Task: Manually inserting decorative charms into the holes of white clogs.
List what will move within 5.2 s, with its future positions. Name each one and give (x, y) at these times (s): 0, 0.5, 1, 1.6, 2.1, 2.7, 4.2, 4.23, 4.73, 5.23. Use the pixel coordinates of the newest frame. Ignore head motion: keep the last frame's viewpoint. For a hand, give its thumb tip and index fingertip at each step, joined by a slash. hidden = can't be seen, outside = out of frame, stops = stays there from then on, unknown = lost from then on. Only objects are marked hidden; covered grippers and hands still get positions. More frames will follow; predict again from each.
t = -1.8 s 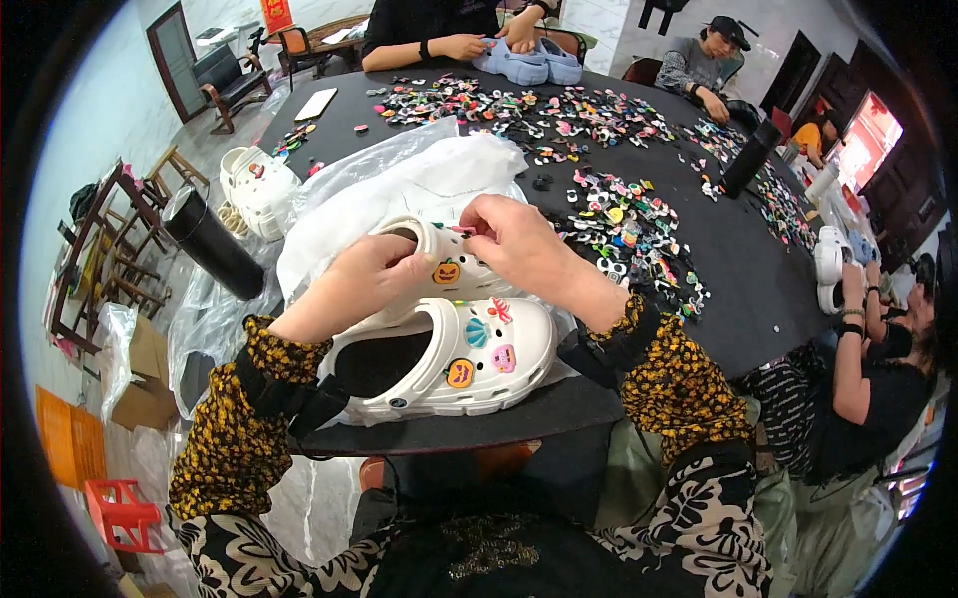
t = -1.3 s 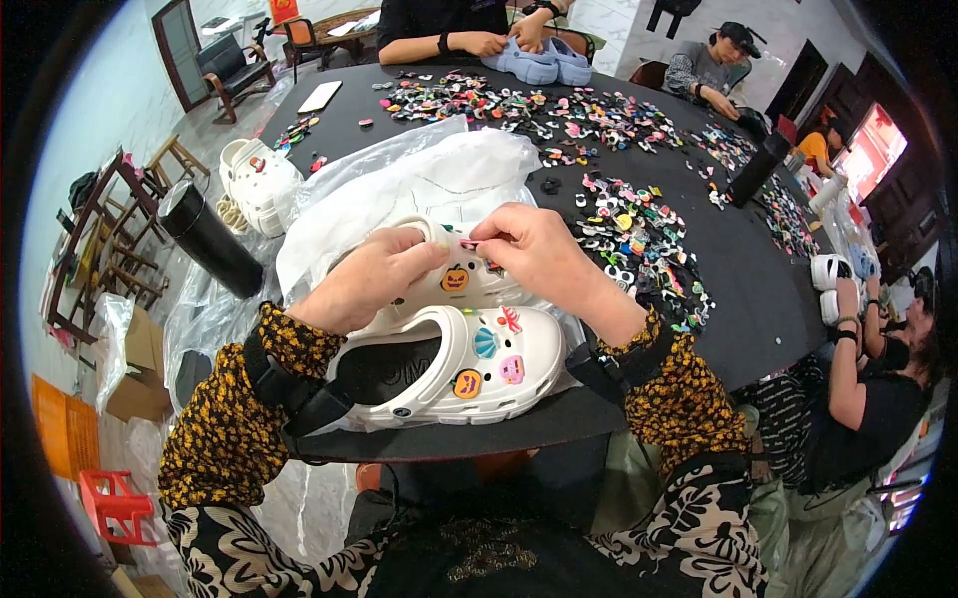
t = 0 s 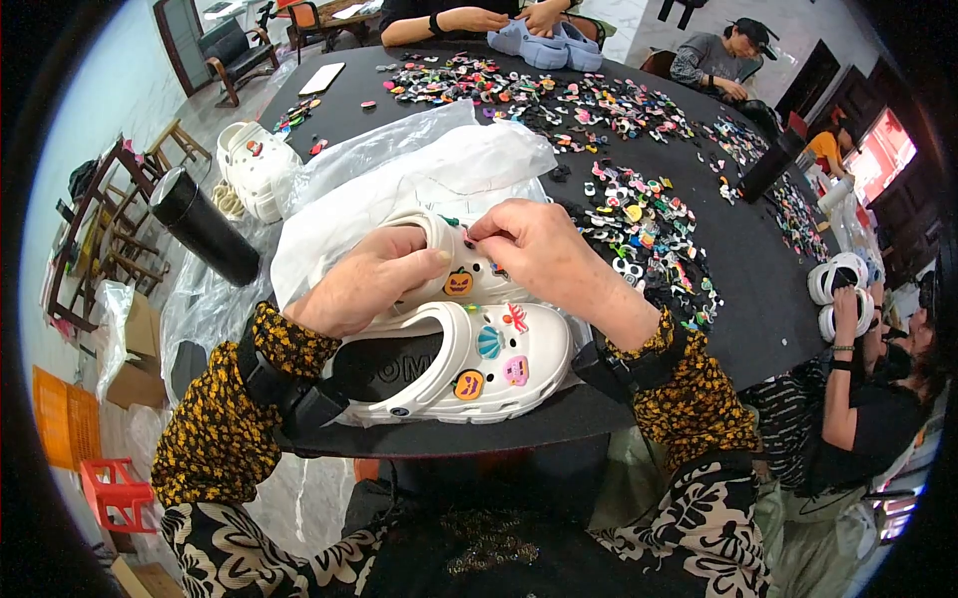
left hand: (443, 258)/(457, 263) (446, 251)/(453, 272) (448, 258)/(458, 274) (445, 257)/(461, 267) (447, 259)/(462, 270) (449, 258)/(456, 278) (443, 274)/(451, 282) (442, 274)/(449, 282) (403, 293)/(402, 274) (373, 356)/(387, 320)
right hand: (489, 240)/(475, 238) (482, 251)/(485, 245) (481, 252)/(484, 239) (484, 251)/(481, 241) (493, 252)/(481, 241) (499, 256)/(482, 248) (577, 248)/(544, 228) (587, 259)/(555, 239) (640, 350)/(629, 331) (627, 357)/(626, 354)

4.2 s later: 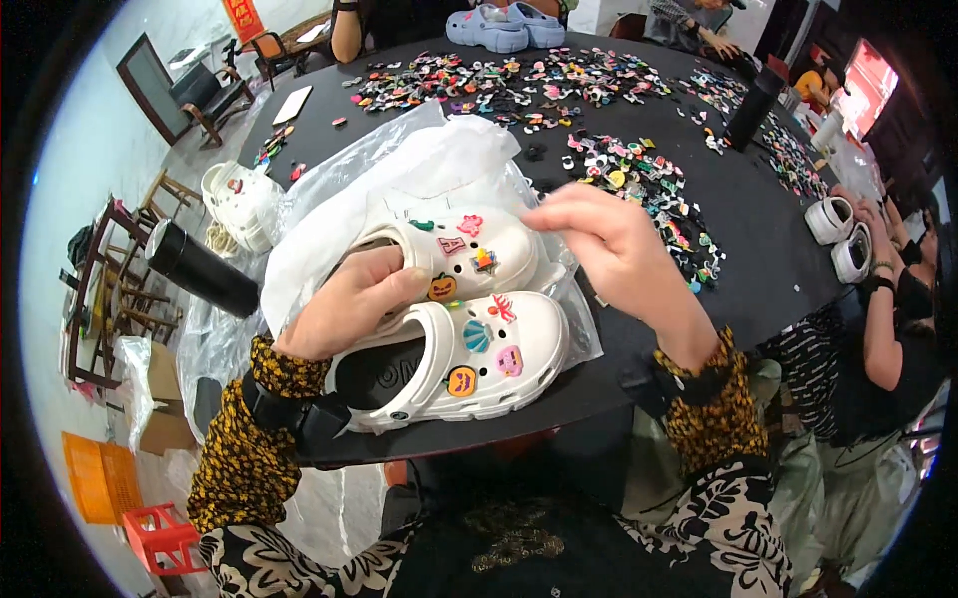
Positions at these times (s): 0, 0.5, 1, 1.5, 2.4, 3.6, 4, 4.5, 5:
white clog with pumpkin and pink charms: (437, 260) (428, 258) (428, 258) (428, 258) (428, 258) (428, 258) (428, 258) (428, 258) (467, 246)
clear plastic shoe bag: (569, 306) (569, 306) (569, 306) (569, 306) (569, 306) (560, 296) (568, 287) (566, 289) (556, 255)
white wrapping paper: (389, 182) (389, 182) (389, 182) (389, 182) (389, 182) (383, 195) (397, 158) (404, 220) (416, 214)
left hand: (423, 271)/(435, 278) (390, 296)/(388, 278) (370, 361)/(378, 324) (378, 362)/(377, 323) (380, 360)/(377, 314) (312, 264)/(317, 252) (308, 228)/(313, 228) (331, 306)/(315, 228) (376, 387)/(373, 286)
right hand: (566, 232)/(529, 217) (645, 318)/(629, 300) (633, 326)/(632, 323) (645, 319)/(644, 324) (634, 319)/(635, 329) (590, 366)/(596, 338) (570, 375)/(592, 298) (556, 361)/(586, 276) (545, 255)/(532, 262)

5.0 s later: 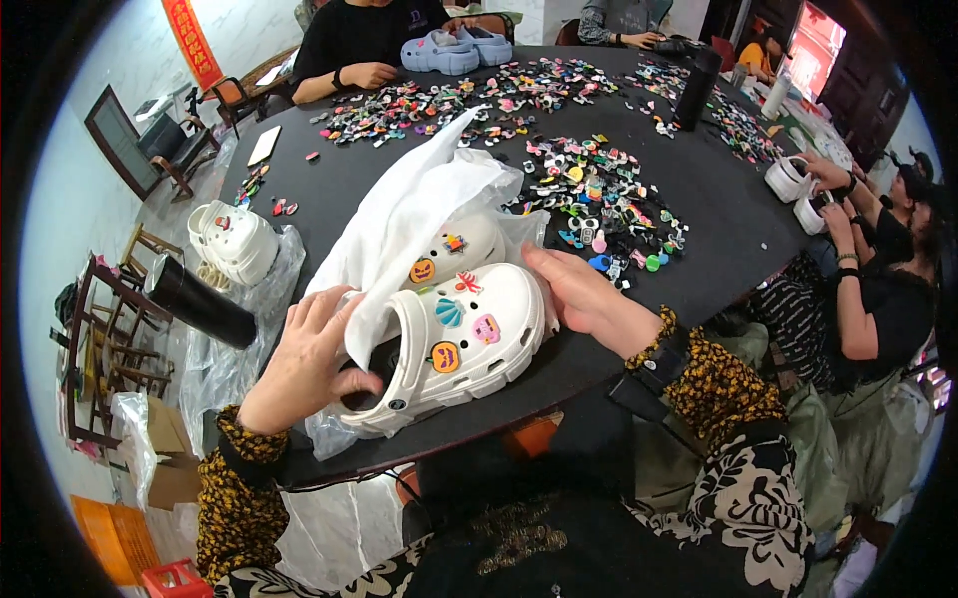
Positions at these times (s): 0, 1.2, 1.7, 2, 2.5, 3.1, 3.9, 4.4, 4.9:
white clog with pumpkin and pink charms: (446, 251) hidden hidden hidden hidden (708, 190) (724, 177) hidden hidden
white clog with pumpkin and blue shell charms: (439, 344) (335, 364) (654, 300) (725, 243) (766, 198) (754, 229) (760, 222) hidden hidden
clear plastic shoe bag: (527, 247) (411, 455) (655, 441) (677, 377) (719, 288) (693, 261) (730, 236) stops
white wrapping paper: (401, 221) (305, 168) (697, 115) (717, 114) (754, 98) (738, 140) (763, 234) stops
green woven sack: (644, 434) (644, 434) (644, 434) (644, 434) (644, 434) (644, 434) (644, 434) (743, 392) (728, 378)
left hand: (381, 391)/(367, 296) (145, 513)/(139, 494) (676, 270)/(642, 239) (749, 228)/(722, 219) (771, 179)/(751, 163) (702, 154)/(686, 157) (539, 270)/(527, 223) (384, 356)/(387, 345) (381, 389)/(383, 380)
right hand: (517, 250)/(507, 261) (531, 222)/(490, 235) (695, 198)/(661, 192) (750, 189)/(732, 184) (808, 172)/(796, 171) (793, 208)/(786, 207) (774, 365)/(764, 372) (609, 361)/(605, 356) (626, 369)/(620, 368)

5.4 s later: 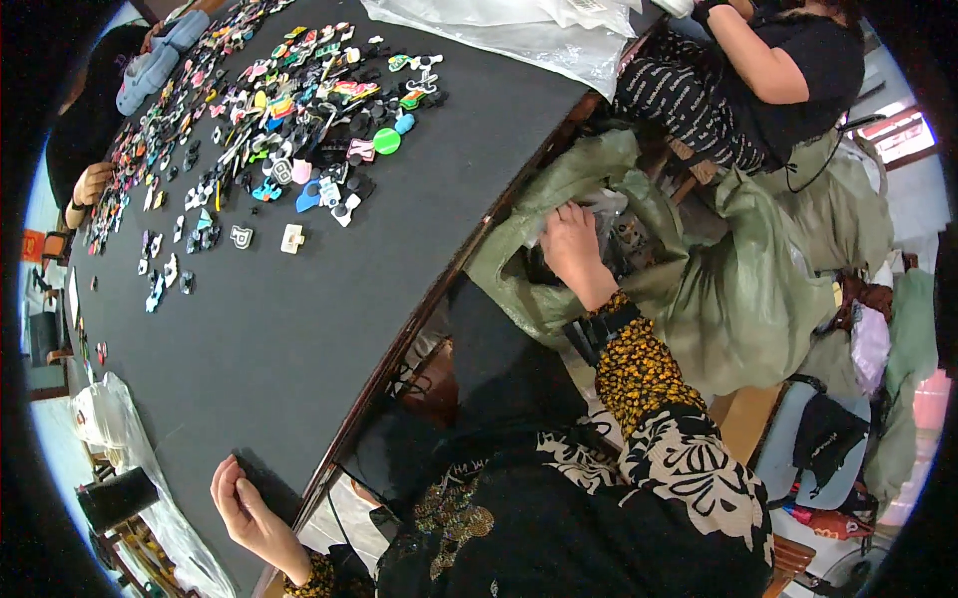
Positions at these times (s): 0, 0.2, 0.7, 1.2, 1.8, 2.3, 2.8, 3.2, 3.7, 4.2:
bagged pair of black clogs: (576, 236) (576, 237) (593, 254) (672, 228) (734, 187) (597, 108) (345, 172) (344, 210) (334, 161) outside
left hand: (237, 480)/(233, 464) (236, 480)/(233, 465) (238, 481)/(237, 466) (239, 479)/(236, 462) (243, 474)/(241, 456) (364, 447)/(351, 360) (238, 399)/(256, 321) (194, 347)/(208, 304) (168, 325)/(184, 283) (177, 323)/(183, 288)
right hand: (544, 229)/(547, 214) (562, 268)/(563, 256) (596, 260)/(601, 258) (783, 183)/(770, 186) unknown

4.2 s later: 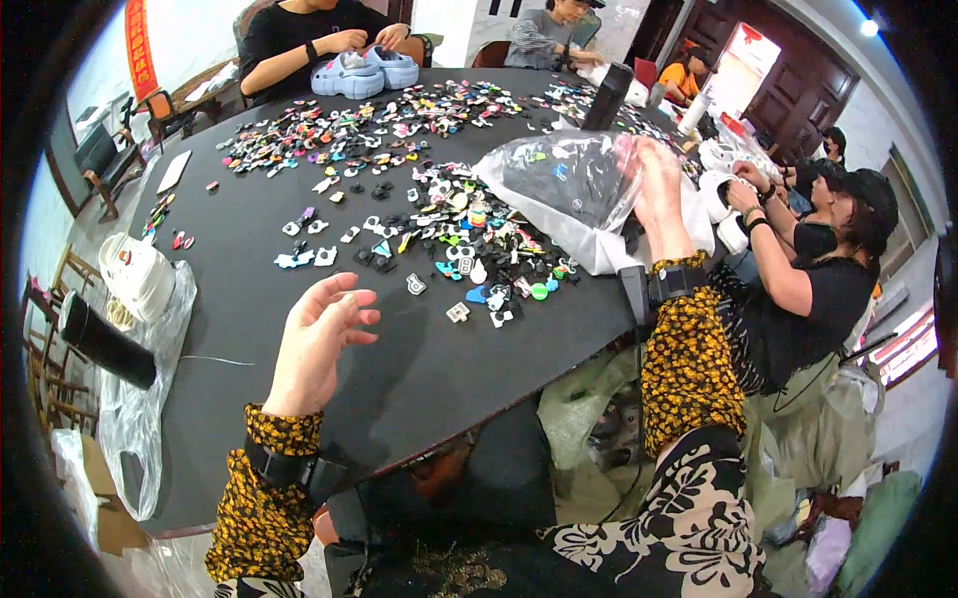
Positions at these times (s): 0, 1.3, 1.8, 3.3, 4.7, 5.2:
green woven sack: (596, 434) (633, 408) (542, 456) stops
bagged pair of white clogs: hidden (588, 454) (579, 461) (644, 462) (609, 462) (637, 453)
left hand: (351, 296)/(357, 278) (298, 298)/(301, 295) (289, 299)/(295, 294) (307, 299)/(314, 292) (292, 294)/(298, 288) (302, 299)/(308, 293)
right hand: (642, 138)/(633, 136) (539, 385)/(539, 370) (575, 473)/(593, 466) (699, 460)/(696, 462) (571, 473)/(572, 465) (665, 459)/(666, 450)

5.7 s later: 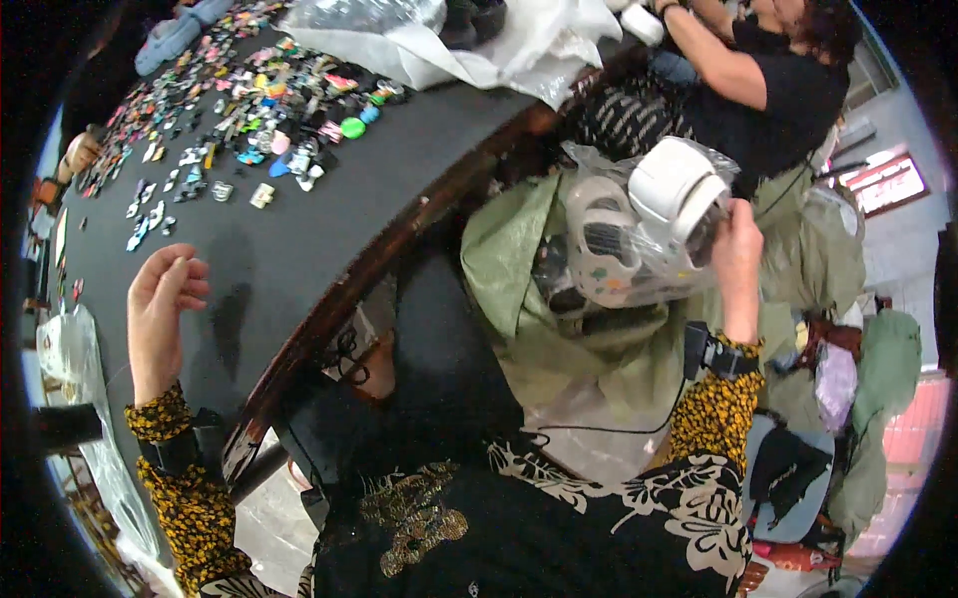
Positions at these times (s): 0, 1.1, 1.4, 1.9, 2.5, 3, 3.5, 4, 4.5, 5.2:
bagged pair of white clogs: (644, 224) (46, 280) (57, 302) (118, 320) (116, 304) (114, 288) (136, 262) (137, 274) (148, 270) (152, 312)

